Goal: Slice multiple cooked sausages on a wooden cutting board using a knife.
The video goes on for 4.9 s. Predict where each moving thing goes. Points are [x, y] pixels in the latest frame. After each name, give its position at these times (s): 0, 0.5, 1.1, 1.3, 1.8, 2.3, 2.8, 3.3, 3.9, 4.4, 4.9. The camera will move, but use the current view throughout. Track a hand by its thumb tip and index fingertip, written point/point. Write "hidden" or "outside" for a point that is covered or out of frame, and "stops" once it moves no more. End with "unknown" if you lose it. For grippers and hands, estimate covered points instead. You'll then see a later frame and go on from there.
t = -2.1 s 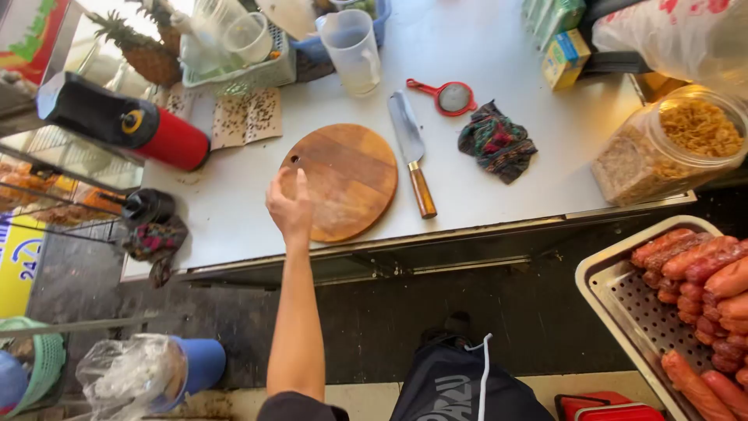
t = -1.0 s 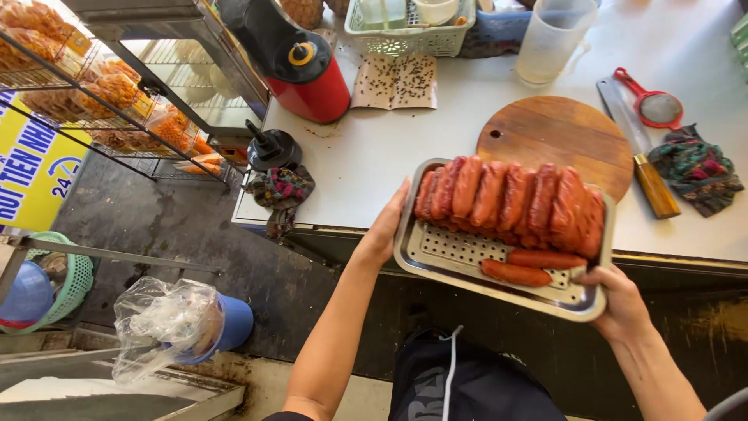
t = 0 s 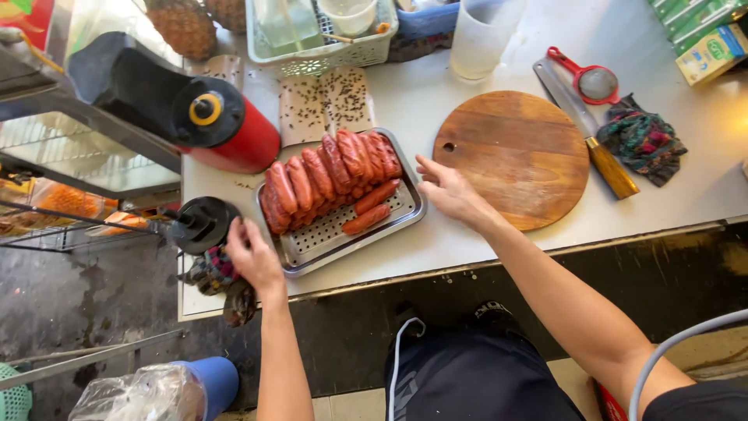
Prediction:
knife with wooden handle: [583, 129] [583, 129] [730, 184] [745, 182] [736, 185] [725, 178] [702, 173] [713, 201] [623, 231] [644, 262] [661, 230]
cooked red sausage: [366, 219] [405, 184] [579, 176] [594, 173] [606, 178] [608, 176] [603, 176] [612, 179] [543, 214] [565, 193] [626, 169]
cooked red sausage: [376, 196] [376, 196] [376, 196] [376, 196] [376, 196] [376, 196] [376, 196] [376, 196] [376, 196] [376, 196] [402, 193]
left hand: [247, 223]/[245, 219] [412, 199]/[410, 176] [608, 174]/[580, 163] [622, 173]/[607, 155] [619, 185]/[620, 164] [620, 184]/[623, 162] [612, 186]/[616, 164] [619, 188]/[623, 166] [556, 211]/[558, 195] [545, 202]/[546, 183] [471, 163]/[461, 152]
right hand: [428, 180]/[425, 154] [701, 209]/[732, 165] [664, 243]/[660, 214] [665, 239]/[667, 210] [679, 230]/[666, 215] [672, 227]/[661, 214] [661, 224]/[647, 214] [661, 246]/[649, 234] [613, 285]/[609, 278] [600, 295]/[591, 288] [624, 259]/[616, 253]

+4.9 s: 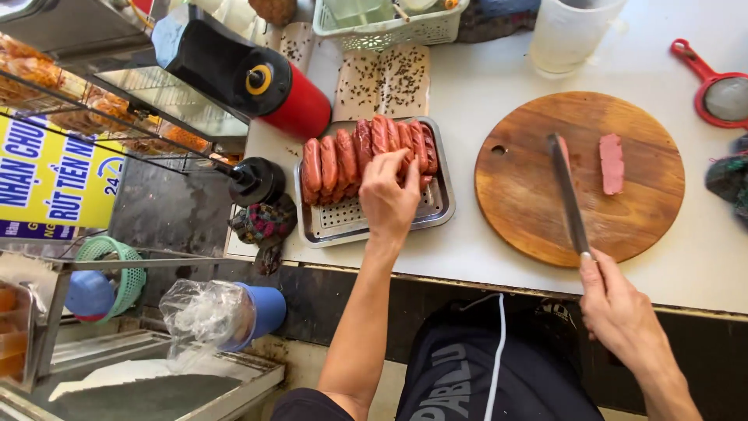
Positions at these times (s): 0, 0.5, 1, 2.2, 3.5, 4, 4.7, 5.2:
knife with wooden handle: [579, 234] [594, 215] [555, 202] [565, 213] [554, 203] [558, 235] [587, 210] [571, 213]
cooked red sausage: [590, 164] [595, 146] [620, 147] stops
cooked red sausage: [419, 183] [396, 187] [533, 163] [547, 158] [550, 164] [542, 162] [593, 158] [593, 167]
cooked red sausage: hidden hidden [354, 134] [354, 134] [354, 134] [354, 134] [376, 112] [552, 163]
left hand: [415, 163]/[405, 152] [394, 201]/[390, 185] [533, 171]/[515, 162] [540, 172]/[540, 154] [540, 179]/[541, 160] [526, 174]/[517, 153] [384, 125]/[368, 118] [561, 178]/[542, 168]
right hand: [581, 262]/[583, 255] [598, 240]/[601, 234] [568, 229]/[569, 220] [575, 241]/[576, 229] [559, 234]/[561, 223] [571, 267]/[571, 253] [589, 236]/[592, 229] [580, 235]/[582, 227]

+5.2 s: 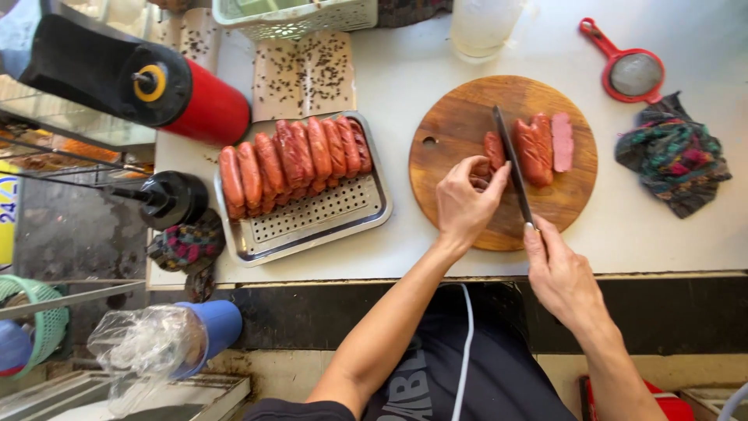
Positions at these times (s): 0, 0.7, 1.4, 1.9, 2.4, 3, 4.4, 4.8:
knife with wooden handle: [524, 205] [524, 191] [523, 187] [527, 224] [513, 192] [521, 227] [536, 203] [531, 203]
cooked red sausage: [494, 156] [509, 159] [513, 159] [510, 159] [511, 162] [496, 163] [538, 155] [538, 155]
cooked red sausage: hidden hidden hidden hidden hidden hidden [473, 173] [501, 167]
left hand: [505, 171]/[486, 162] [504, 177]/[502, 156] [506, 177]/[507, 157] [504, 180]/[504, 158] [499, 180]/[501, 158] [472, 177]/[466, 155] [478, 183]/[462, 177] [500, 179]/[492, 157]
right hand: [533, 230]/[538, 216] [532, 224]/[535, 209] [530, 222]/[534, 207] [537, 259]/[540, 244] [521, 229]/[524, 214] [533, 265]/[534, 246] [547, 231]/[549, 216] [543, 231]/[543, 216]

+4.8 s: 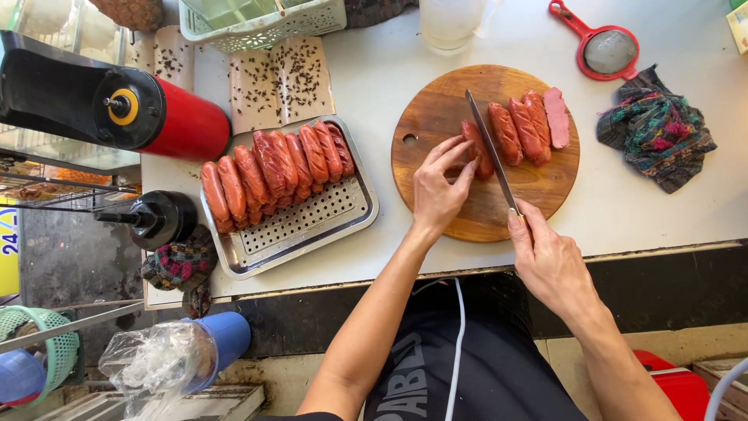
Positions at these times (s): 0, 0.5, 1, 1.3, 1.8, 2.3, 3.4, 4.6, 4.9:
knife with wooden handle: [505, 187] [500, 178] [509, 205] [494, 164] [508, 216] [499, 198] [490, 203] [562, 192] [521, 190]
cooked red sausage: [547, 119] [547, 119] [547, 119] [547, 119] [547, 119] [547, 119] [547, 119] [525, 135] [481, 135]
cooked red sausage: [528, 130] [528, 130] [528, 130] [528, 130] [528, 130] [528, 130] [528, 130] [505, 148] [469, 141]
cooked red sausage: [505, 133] [505, 133] [505, 133] [505, 133] [505, 133] [505, 133] [505, 133] [483, 149] [452, 142]
cooked red sausage: [477, 149] [481, 147] [481, 148] [482, 149] [482, 149] [483, 152] [460, 149] [454, 157] [431, 149]
left hand: [475, 161]/[468, 138] [478, 163]/[476, 140] [479, 164]/[476, 141] [479, 165]/[476, 143] [479, 165]/[476, 143] [480, 171]/[479, 149] [459, 166]/[450, 155] [516, 176]/[502, 128] [476, 170]/[468, 122]
right hand: [513, 216]/[518, 201] [509, 210]/[515, 194] [518, 236]/[522, 219] [502, 198]/[507, 185] [515, 250]/[518, 234] [504, 231]/[511, 216] [499, 231]/[501, 219] [558, 215]/[568, 195] [520, 204]/[529, 181]

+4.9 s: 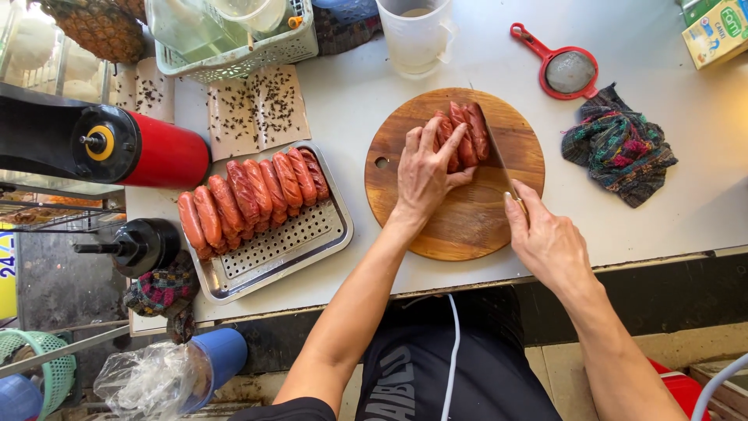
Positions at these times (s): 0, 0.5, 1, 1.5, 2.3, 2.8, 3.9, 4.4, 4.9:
knife with wooden handle: [511, 187] [505, 175] [590, 183] [538, 192] [539, 216] [521, 213] [513, 202] [505, 201] [511, 224]
cooked red sausage: [473, 131] [458, 129] [486, 76] stops
cooked red sausage: [463, 136] [441, 129] [468, 72] stops
cooked red sausage: [446, 139] [423, 135] [450, 78] stops
cooked red sausage: [427, 146] [406, 144] [433, 93] stops
cooked red sausage: [209, 216] [209, 216] [209, 216] [207, 194] [486, 154] [493, 146] [493, 165] [488, 161] [483, 161]
left hand: [469, 170]/[462, 123] [454, 165]/[432, 111] [381, 152]/[363, 123] [276, 216]/[254, 128] [509, 204]/[488, 145] [494, 185]/[486, 155] [479, 179]/[477, 153] [475, 176]/[473, 152] [470, 177]/[468, 154]
right hand: [509, 199]/[518, 180] [502, 195]/[510, 173] [580, 216]/[591, 199] [546, 227]/[553, 204] [541, 237]/[545, 227] [527, 230]/[526, 222] [523, 227]/[527, 214] [516, 234]/[520, 219] [522, 254]/[526, 236]

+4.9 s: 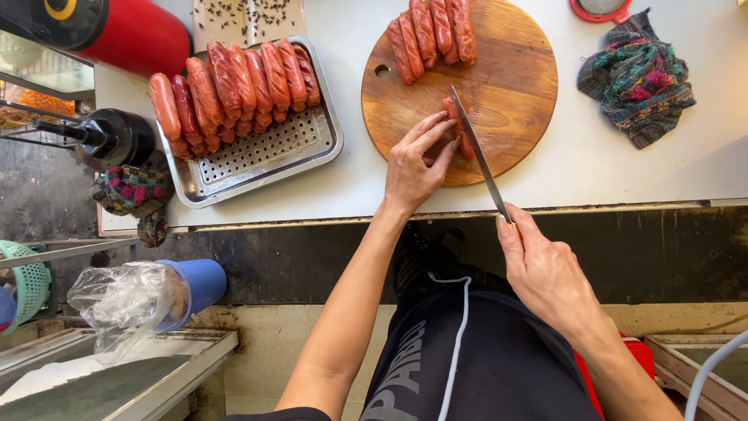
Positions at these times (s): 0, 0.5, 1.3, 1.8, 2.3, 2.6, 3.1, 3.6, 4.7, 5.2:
knife with wooden handle: [496, 193] [478, 161] [472, 156] [510, 215] [557, 207] [567, 196] [577, 161] [535, 195] [499, 173] [512, 189]
cooked red sausage: [459, 129] [457, 130] [459, 126] [436, 131] [421, 118] [389, 66] [389, 75] stops
cooked red sausage: [165, 106] [165, 106] [165, 106] [165, 106] [165, 106] [165, 106] [165, 106] [183, 112] [474, 140] [486, 132]
left hand: [455, 144]/[453, 119] [453, 145]/[453, 120] [449, 144]/[447, 120] [433, 130]/[410, 104] [438, 121]/[412, 92] [419, 53]/[390, 40] [254, 26]/[260, 24] [235, 93]/[217, 88] [472, 146]/[468, 121] [479, 142]/[474, 118]
right hand: [505, 225]/[511, 206] [487, 190]/[490, 181] [481, 191]/[484, 177] [518, 244]/[521, 227] [556, 236]/[561, 224] [565, 232]/[569, 213] [578, 208]/[588, 186] [543, 232]/[550, 212] [507, 205]/[512, 185] [519, 225]/[525, 203]

